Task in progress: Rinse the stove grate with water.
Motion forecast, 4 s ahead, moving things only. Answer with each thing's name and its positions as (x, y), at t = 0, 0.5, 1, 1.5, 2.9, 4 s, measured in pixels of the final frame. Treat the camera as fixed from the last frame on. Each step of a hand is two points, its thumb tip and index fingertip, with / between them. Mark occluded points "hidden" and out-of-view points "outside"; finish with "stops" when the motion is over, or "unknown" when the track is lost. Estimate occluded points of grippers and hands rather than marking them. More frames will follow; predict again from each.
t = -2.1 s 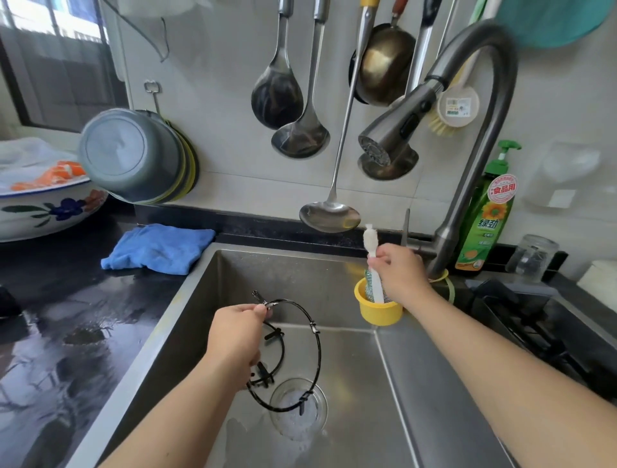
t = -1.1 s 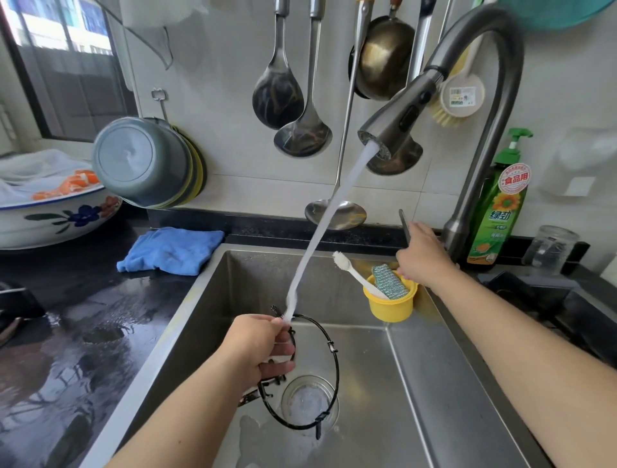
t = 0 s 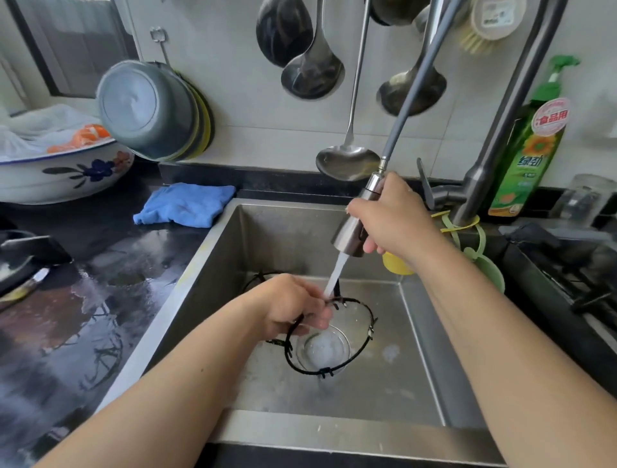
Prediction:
thin black wire stove grate: (329, 336) (325, 334) (320, 330) (319, 329) (336, 283) (341, 308)
pull-out faucet spray head: (359, 218) (360, 216) (380, 222) (393, 222) (352, 222) (374, 216)
left hand: (317, 309)/(327, 304) (312, 303)/(324, 299) (303, 293)/(316, 293) (298, 290)/(314, 292) (303, 280)/(312, 268) (294, 290)/(315, 283)
right hand: (356, 202)/(369, 200) (361, 200)/(372, 193) (378, 206)/(390, 202) (388, 209)/(404, 204) (350, 210)/(357, 208) (377, 205)/(384, 196)

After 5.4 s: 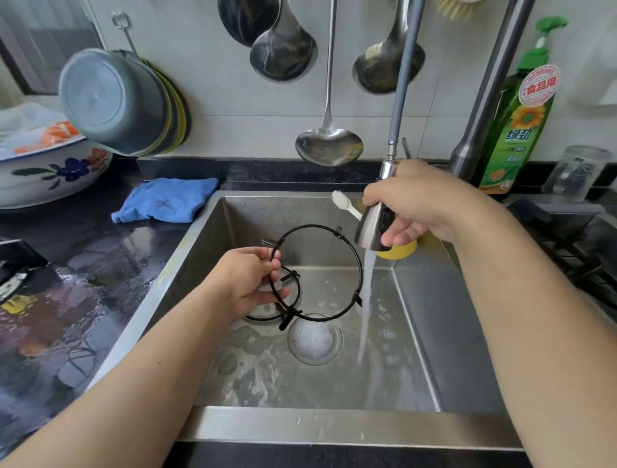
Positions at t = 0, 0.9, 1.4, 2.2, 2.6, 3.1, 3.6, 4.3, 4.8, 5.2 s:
thin black wire stove grate: (316, 273) (303, 313) (274, 302) (328, 323) (315, 314) (316, 311) (306, 278) (309, 260) (315, 285) (323, 317)
pull-out faucet spray head: (378, 212) (378, 210) (377, 209) (323, 200) (366, 204) (367, 203) (385, 212) (334, 210) (350, 205) (330, 203)
left hand: (274, 269)/(285, 258) (329, 278)/(297, 292) (283, 255)/(282, 256) (305, 283)/(316, 275) (289, 273)/(301, 268) (288, 271)/(300, 264) (271, 249)/(284, 236) (268, 237)/(278, 221) (279, 253)/(290, 244) (304, 273)/(313, 267)
right hand: (364, 201)/(376, 197) (368, 198)/(376, 194) (367, 198)/(374, 193) (315, 185)/(319, 183) (357, 192)/(363, 193) (358, 191)/(370, 186) (371, 199)/(379, 197) (323, 195)/(330, 198) (340, 196)/(346, 195) (318, 189)/(326, 184)

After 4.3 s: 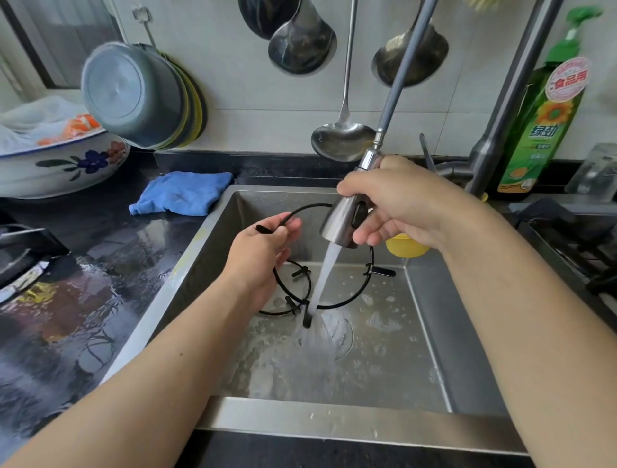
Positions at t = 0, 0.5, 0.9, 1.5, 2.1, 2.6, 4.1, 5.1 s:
thin black wire stove grate: (323, 256) (328, 280) (336, 312) (328, 310) (291, 288) (291, 289) (291, 301) (297, 321)
pull-out faucet spray head: (349, 206) (366, 201) (346, 198) (392, 202) (387, 190) (419, 7) stops
left hand: (282, 232)/(292, 216) (292, 248)/(303, 239) (317, 269)/(326, 263) (306, 265)/(320, 255) (280, 247)/(287, 237) (282, 249)/(286, 237) (297, 259)/(297, 250) (302, 278)/(313, 268)
right hand: (340, 190)/(347, 193) (356, 192)/(363, 191) (335, 184)/(342, 179) (382, 193)/(391, 186) (384, 228)/(365, 191) (356, 253)/(348, 244) (412, 204)/(399, 211) (393, 292)/(382, 303)

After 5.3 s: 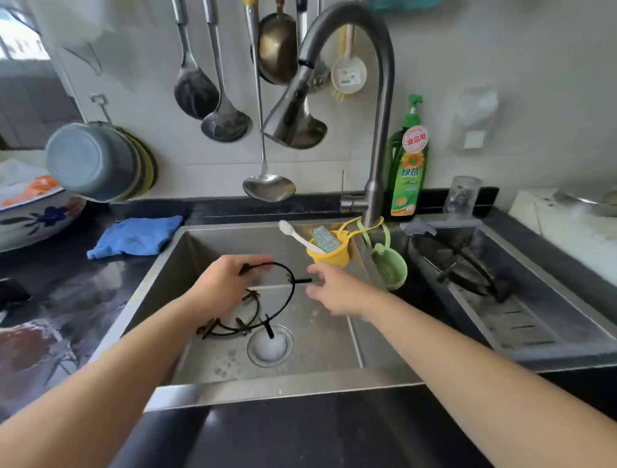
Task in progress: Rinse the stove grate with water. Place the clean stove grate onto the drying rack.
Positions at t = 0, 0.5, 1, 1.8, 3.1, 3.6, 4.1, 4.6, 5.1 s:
thin black wire stove grate: (253, 296) (471, 215) (586, 229) (521, 244) (549, 254) hidden hidden hidden hidden
heavy black cast-iron stove grate: (10, 293) (10, 293) (10, 293) (10, 293) (10, 293) (10, 293) (0, 304) outside (168, 237)
heavy black cast-iron stove grate: (458, 266) (458, 266) (456, 267) (434, 260) (433, 252) (449, 254) stops
left hand: (255, 270)/(274, 258) (439, 275)/(497, 254) (468, 280)/(445, 248) (442, 251)/(437, 253) (370, 280)/(369, 275) (166, 336)/(192, 312) outside outside (80, 288)/(52, 290)
right hand: (310, 286)/(309, 269) (487, 202)/(486, 202) (592, 196)/(587, 202) (542, 227)/(529, 239) (468, 246)/(464, 239) (279, 328)/(246, 316) (73, 319)/(54, 331) (81, 315)/(60, 328) (217, 220)/(219, 236)

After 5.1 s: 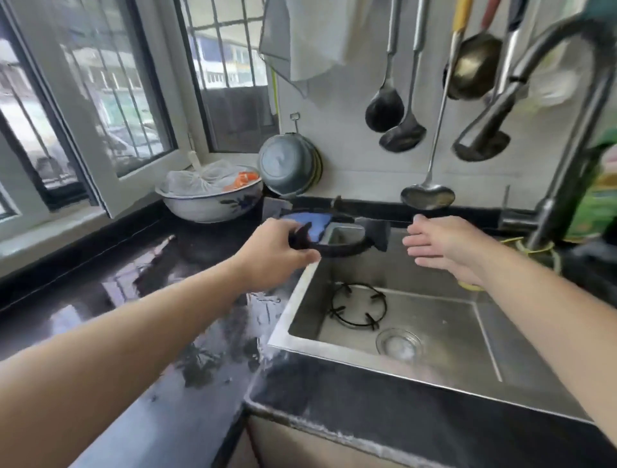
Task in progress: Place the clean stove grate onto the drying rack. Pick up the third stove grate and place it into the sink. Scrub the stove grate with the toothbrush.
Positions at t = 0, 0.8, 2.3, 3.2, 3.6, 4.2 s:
white toothbrush: (455, 251) (455, 251) (461, 285) (447, 292) (447, 286) (450, 295)
heavy black cast-iron stove grate: (326, 232) (440, 358) (438, 328) (428, 324) stops
left hand: (313, 256)/(296, 254) (398, 378)/(391, 367) (421, 304)/(424, 305) (425, 308)/(438, 314) (421, 306)/(434, 314) (416, 306)/(429, 313)
right hand: (410, 220)/(404, 235) (483, 254)/(478, 261) (460, 287)/(459, 294) (450, 293)/(461, 302) (453, 286)/(461, 297) (456, 299)/(465, 307)

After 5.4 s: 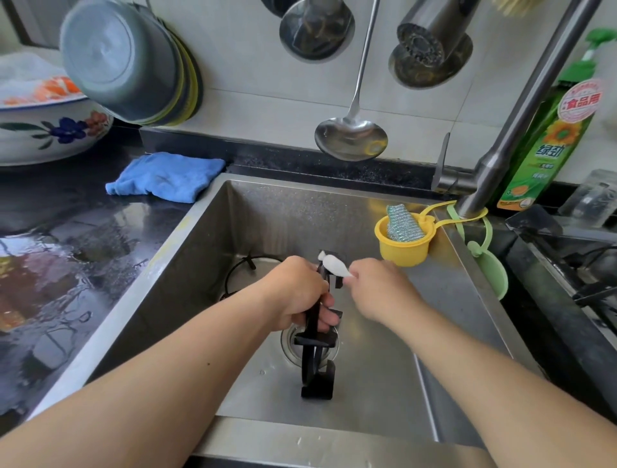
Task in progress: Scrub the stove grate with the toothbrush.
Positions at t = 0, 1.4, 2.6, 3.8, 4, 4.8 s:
white toothbrush: (345, 273) (331, 256) (341, 243) (348, 247) (360, 253) (368, 232)
heavy black cast-iron stove grate: (318, 330) (323, 283) (323, 289) (318, 302) (310, 295) (303, 290)
left hand: (315, 285)/(327, 284) (280, 193)/(333, 252) (286, 200)/(335, 253) (315, 256)/(327, 270) (310, 251)/(322, 269) (299, 248)/(306, 268)
right hand: (347, 275)/(356, 287) (333, 254)/(345, 277) (338, 241)/(359, 270) (351, 244)/(358, 254) (362, 248)/(373, 267) (369, 228)/(382, 255)

